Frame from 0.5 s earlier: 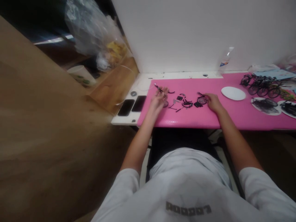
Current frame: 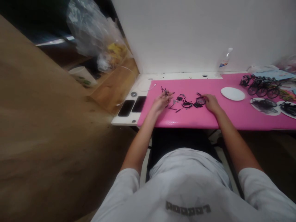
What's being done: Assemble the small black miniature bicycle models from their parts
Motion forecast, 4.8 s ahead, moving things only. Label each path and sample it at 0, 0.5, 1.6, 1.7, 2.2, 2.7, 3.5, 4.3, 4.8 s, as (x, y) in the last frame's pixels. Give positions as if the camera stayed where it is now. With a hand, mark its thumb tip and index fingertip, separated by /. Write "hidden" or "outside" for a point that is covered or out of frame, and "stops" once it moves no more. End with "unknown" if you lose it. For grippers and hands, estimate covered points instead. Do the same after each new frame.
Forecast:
black miniature bicycle frame: (166, 93) (162, 94) (154, 94) (154, 94) (155, 94) (155, 94) (155, 94) stops
small black miniature rear rack: (199, 94) (199, 94) (199, 94) (199, 94) (202, 96) (202, 97) (203, 97) stops
left hand: (170, 97)/(168, 92) (167, 98)/(166, 92) (159, 99)/(158, 96) stops

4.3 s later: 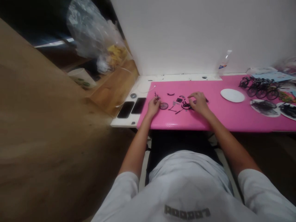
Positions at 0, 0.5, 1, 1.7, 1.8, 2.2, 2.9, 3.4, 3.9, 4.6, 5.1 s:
black miniature bicycle frame: (156, 97) (157, 97) (156, 94) (168, 92) (169, 92) (172, 94) (178, 97) (181, 99) (182, 100) stops
curved black miniature fender: (171, 94) (170, 94) (176, 94) (189, 92) (189, 94) (190, 97) (188, 104) stops
left hand: (161, 100)/(160, 98) (161, 100)/(160, 99) (160, 98)/(160, 95) (172, 94)/(174, 92) (176, 96)/(177, 92) (181, 97)/(180, 94) (183, 99)/(179, 97) (184, 100)/(180, 98) (185, 102)/(183, 100) (184, 107)/(184, 102) (186, 105)/(183, 102)
right hand: (190, 99)/(188, 99) (168, 102)/(169, 96) unknown

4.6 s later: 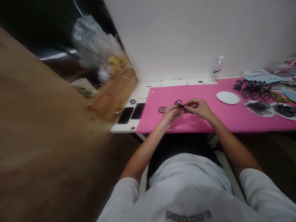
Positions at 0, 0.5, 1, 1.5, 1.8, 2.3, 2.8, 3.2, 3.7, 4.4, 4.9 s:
black miniature bicycle frame: (180, 106) (181, 106) (179, 105) (179, 105) (178, 106) (175, 104) (171, 102) (171, 102) (171, 103) (175, 108) (176, 108)
left hand: (181, 110)/(181, 106) (183, 109)/(180, 106) (184, 108)/(181, 105) (186, 110)/(182, 106) (186, 111)/(181, 108) (180, 110)/(178, 107) (175, 108)/(175, 104) (173, 108)/(174, 104) (173, 109)/(174, 106) (173, 106)/(173, 103) (177, 107)/(178, 103)
right hand: (183, 107)/(184, 105) (184, 107)/(184, 105) (184, 108)/(183, 106) (184, 110)/(183, 108) (183, 111)/(183, 110) (182, 112)/(181, 112) (185, 113)/(184, 112) (184, 112)/(182, 113) (182, 113)/(182, 114) (185, 106)/(184, 107) (188, 100)/(187, 101)

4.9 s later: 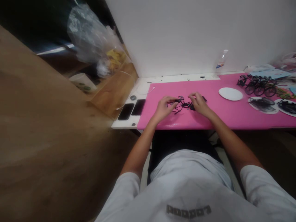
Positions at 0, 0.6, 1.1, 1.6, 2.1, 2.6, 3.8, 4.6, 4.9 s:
left hand: (178, 103)/(179, 99) (183, 107)/(183, 103) (183, 105)/(183, 101) (183, 105)/(182, 100) (183, 104)/(182, 100) stops
right hand: (189, 96)/(189, 97) (184, 102)/(184, 103) (183, 103)/(183, 104) (184, 101)/(183, 103) (183, 98)/(181, 102) (183, 99)/(180, 103) (182, 101)/(181, 101) stops

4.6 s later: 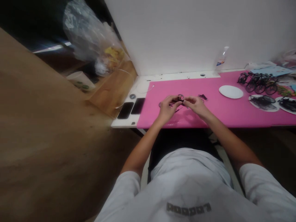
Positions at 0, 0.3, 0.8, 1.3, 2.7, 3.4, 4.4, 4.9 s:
black miniature bicycle frame: (177, 103) (177, 103) (171, 105) (169, 106) (171, 110) stops
left hand: (182, 101)/(181, 98) (182, 101)/(180, 97) (174, 95)/(172, 93) (171, 97)/(171, 95) (176, 106)/(175, 104) stops
right hand: (180, 101)/(181, 101) (181, 100)/(182, 101) (180, 106)/(179, 106) (178, 111)/(178, 111) (182, 102)/(184, 101) (181, 102)/(184, 101) (183, 100)/(181, 103) (182, 100)/(183, 107)

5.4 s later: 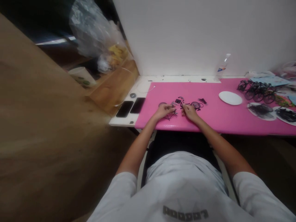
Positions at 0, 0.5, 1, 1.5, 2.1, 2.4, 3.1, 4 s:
right hand: (183, 102)/(182, 111) (180, 104)/(182, 110) (181, 103)/(181, 109) (182, 103)/(181, 108) (181, 105)/(181, 112) (182, 103)/(181, 111) (179, 107)/(181, 111) (178, 108)/(182, 109)

